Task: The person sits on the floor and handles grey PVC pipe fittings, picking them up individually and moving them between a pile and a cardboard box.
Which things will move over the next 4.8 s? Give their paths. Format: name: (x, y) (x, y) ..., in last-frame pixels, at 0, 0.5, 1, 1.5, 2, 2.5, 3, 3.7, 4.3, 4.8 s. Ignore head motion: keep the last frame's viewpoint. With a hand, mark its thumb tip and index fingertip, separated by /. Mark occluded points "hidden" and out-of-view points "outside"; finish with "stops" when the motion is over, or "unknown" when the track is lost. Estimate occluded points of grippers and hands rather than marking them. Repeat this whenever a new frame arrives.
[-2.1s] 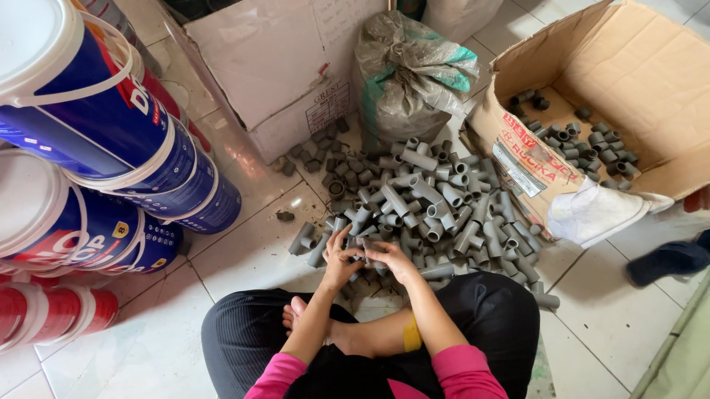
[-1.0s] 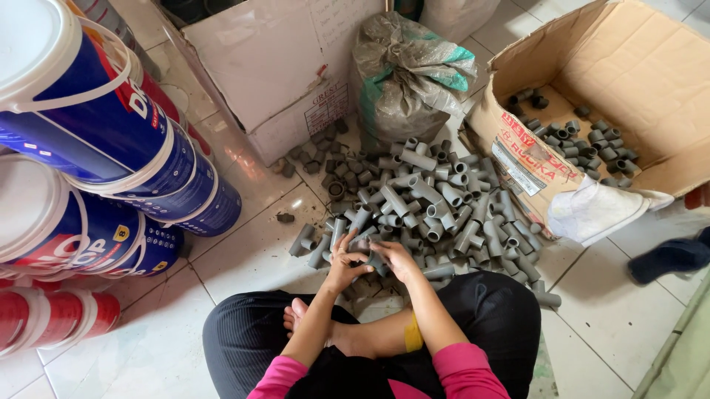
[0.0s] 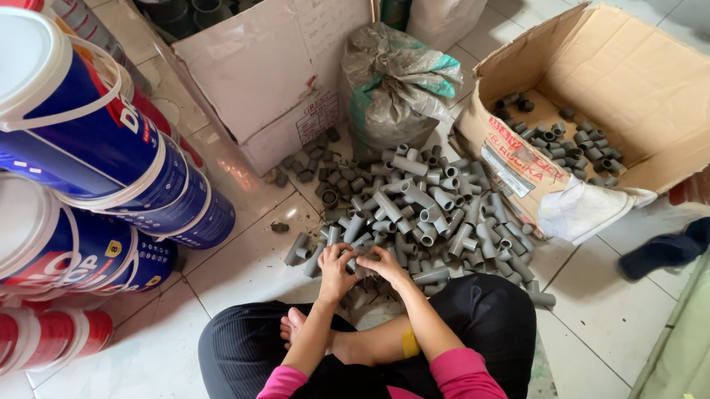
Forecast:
brown cleaning rag: (365, 267) (370, 258) (374, 261) (360, 263) (355, 284) (364, 280) (364, 280) (361, 283) (384, 262) (363, 263)
small grey PVC elbow fitting: (352, 263) (357, 258) (361, 252) (351, 258) (357, 265) (414, 213) hidden hidden hidden hidden
left hand: (363, 274)/(358, 257) (366, 269)/(359, 252) (364, 261)/(360, 246) (361, 264)/(350, 249) (339, 251)/(335, 246) (338, 252)/(336, 247) (344, 253)/(341, 247) (345, 266)/(343, 262) (331, 261)/(331, 255) (273, 216)/(270, 201)
right hand: (353, 259)/(363, 261) (361, 245)/(363, 256) (369, 244)/(366, 252) (353, 275)/(349, 242) (354, 270)/(353, 255) (406, 214)/(414, 203) (428, 211)/(441, 193) (360, 287)/(363, 278) (383, 266)/(390, 258) (362, 265)/(365, 258)

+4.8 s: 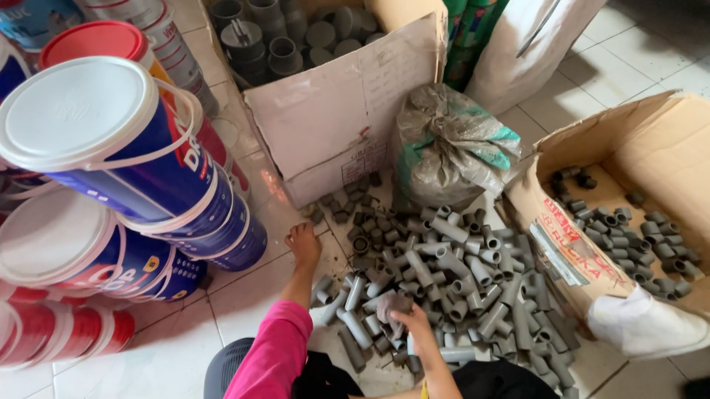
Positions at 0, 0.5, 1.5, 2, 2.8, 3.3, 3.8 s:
brown cleaning rag: (393, 307) (389, 319) (397, 312) (398, 327) (405, 337) stops
small grey PVC elbow fitting: (316, 215) (337, 244) (384, 307) (387, 323) (397, 328) (397, 337) (397, 337)
left hand: (313, 239)/(312, 224) (311, 220)/(316, 217) (378, 309)/(378, 306) (389, 323)/(388, 319) (392, 331)/(390, 324) (396, 339)/(392, 330) (395, 338)/(389, 332)
right hand: (392, 309)/(395, 302) (392, 321)/(386, 310) (388, 308)/(392, 298) (388, 322)/(391, 309) (388, 318)/(394, 315) (392, 310)/(394, 324) (391, 314)/(393, 322)

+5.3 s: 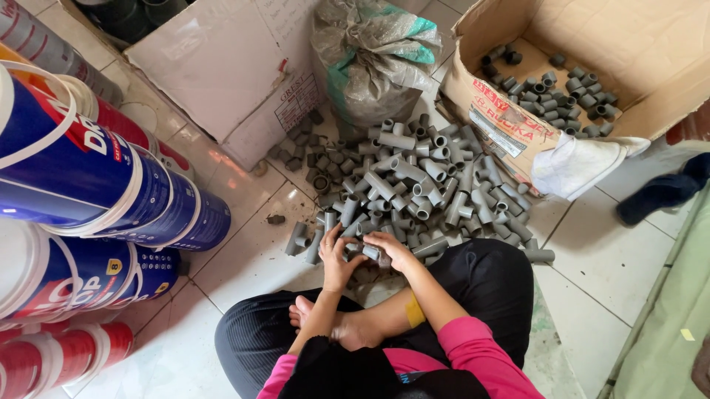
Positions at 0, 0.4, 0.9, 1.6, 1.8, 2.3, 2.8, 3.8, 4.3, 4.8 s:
brown cleaning rag: (382, 256) (382, 261) (365, 241) (360, 240) (369, 246) (360, 255) (368, 259) (350, 270) stops
small grey PVC elbow fitting: (368, 252) (370, 254) (348, 253) (349, 240) (344, 240) (347, 241) (355, 234) (339, 237) stops
left hand: (368, 257)/(357, 242) (372, 263)/(368, 245) (358, 259)/(351, 247) (351, 240)/(345, 230) (347, 238)/(343, 233) (350, 240)/(345, 237) (354, 243)/(346, 223) (338, 240)/(338, 229) stops
right hand: (361, 237)/(366, 244) (365, 234)/(367, 243) (355, 251)/(360, 226) (358, 255)/(367, 230) (376, 235)/(378, 226) (355, 257)/(353, 247) (357, 247)/(354, 239) (342, 258)/(344, 244) stops

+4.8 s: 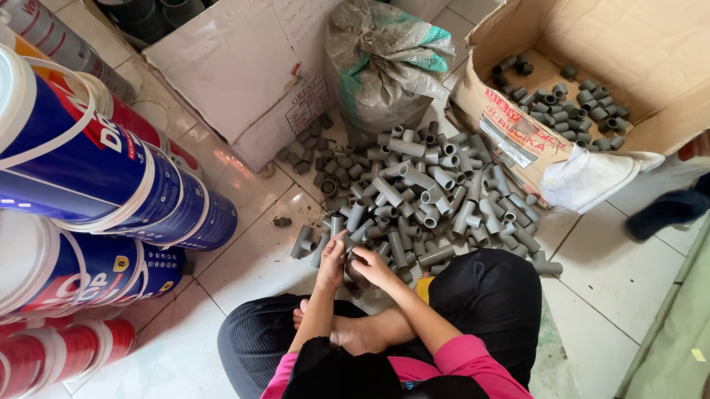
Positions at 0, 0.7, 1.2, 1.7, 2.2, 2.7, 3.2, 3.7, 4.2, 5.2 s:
brown cleaning rag: (354, 269) (356, 265) (363, 247) (358, 255) (351, 255) (348, 263) (348, 267) (348, 262) (349, 262) (356, 248)
small grey PVC elbow fitting: (344, 241) (349, 238) (323, 240) (323, 244) (339, 238) (346, 238) (342, 241) (346, 240) (346, 240) (347, 247)
left hand: (344, 240)/(346, 230) (351, 243)/(351, 229) (336, 240)/(317, 231) (347, 258)/(336, 245) (342, 239)/(335, 233) (340, 243)/(337, 231) (346, 244)/(339, 237) (345, 242)/(346, 230) (343, 242)/(345, 225) (358, 255)/(348, 234)
right hand: (348, 259)/(348, 246) (351, 258)/(353, 244) (372, 243)/(372, 225) (368, 253)/(367, 245) (348, 256)/(351, 247) (350, 257)/(348, 241) (355, 262)/(349, 252) (349, 269)/(348, 249) (347, 268)/(346, 243) (351, 257)/(357, 233)

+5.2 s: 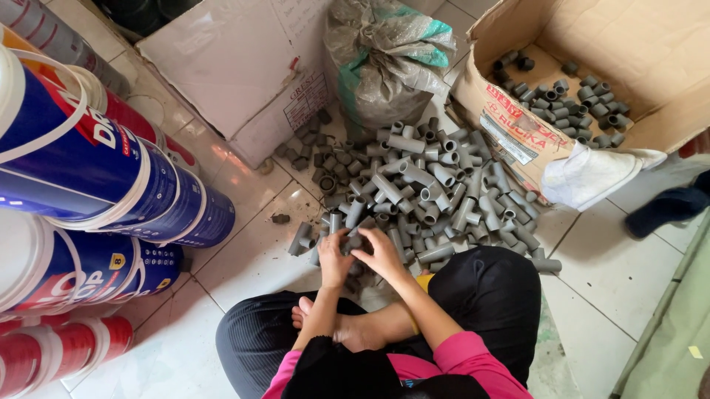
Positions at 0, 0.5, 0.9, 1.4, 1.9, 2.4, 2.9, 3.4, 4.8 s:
small grey PVC elbow fitting: (347, 243) (373, 239) (375, 231) (560, 117) hidden hidden hidden hidden hidden
left hand: (358, 251)/(348, 230) (360, 252)/(351, 231) (354, 248)/(350, 234) (354, 244)/(353, 235) (353, 245)/(351, 236) (355, 240)/(353, 233) (333, 212)/(334, 205) (336, 163)/(345, 151) (353, 223)/(351, 221)
right hand: (351, 252)/(357, 228) (370, 247)/(371, 233) (373, 236)/(375, 223) (534, 134)/(582, 132) (384, 232)/(387, 227) (376, 246)/(380, 241) (379, 247)/(378, 241) (375, 235)/(367, 239) (360, 263)/(359, 253)

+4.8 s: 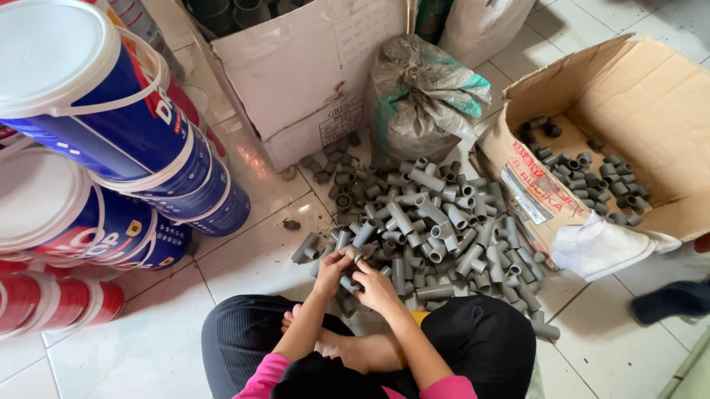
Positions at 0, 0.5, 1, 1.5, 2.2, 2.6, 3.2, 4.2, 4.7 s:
brown cleaning rag: (355, 275) (356, 274) (350, 278) (363, 281) (363, 276) (362, 275) (372, 268) (382, 267) (380, 268)
small grey PVC elbow fitting: (348, 255) (355, 253) (348, 254) (365, 259) (363, 258) (359, 257) (339, 258) (365, 265) (365, 264)
left hand: (355, 252)/(353, 249) (357, 256)/(358, 240) (353, 255)/(353, 247) (363, 261)/(363, 249) (361, 260)/(360, 247) (356, 253)/(355, 250) (350, 262)/(341, 249) (371, 272)/(365, 257) (372, 271)/(364, 263)
right hand: (354, 293)/(354, 283) (372, 269)/(368, 254) (355, 295)/(357, 288) (367, 267)/(377, 264) (366, 268)/(375, 265) (371, 271)/(370, 270) (382, 268)/(385, 254) stops

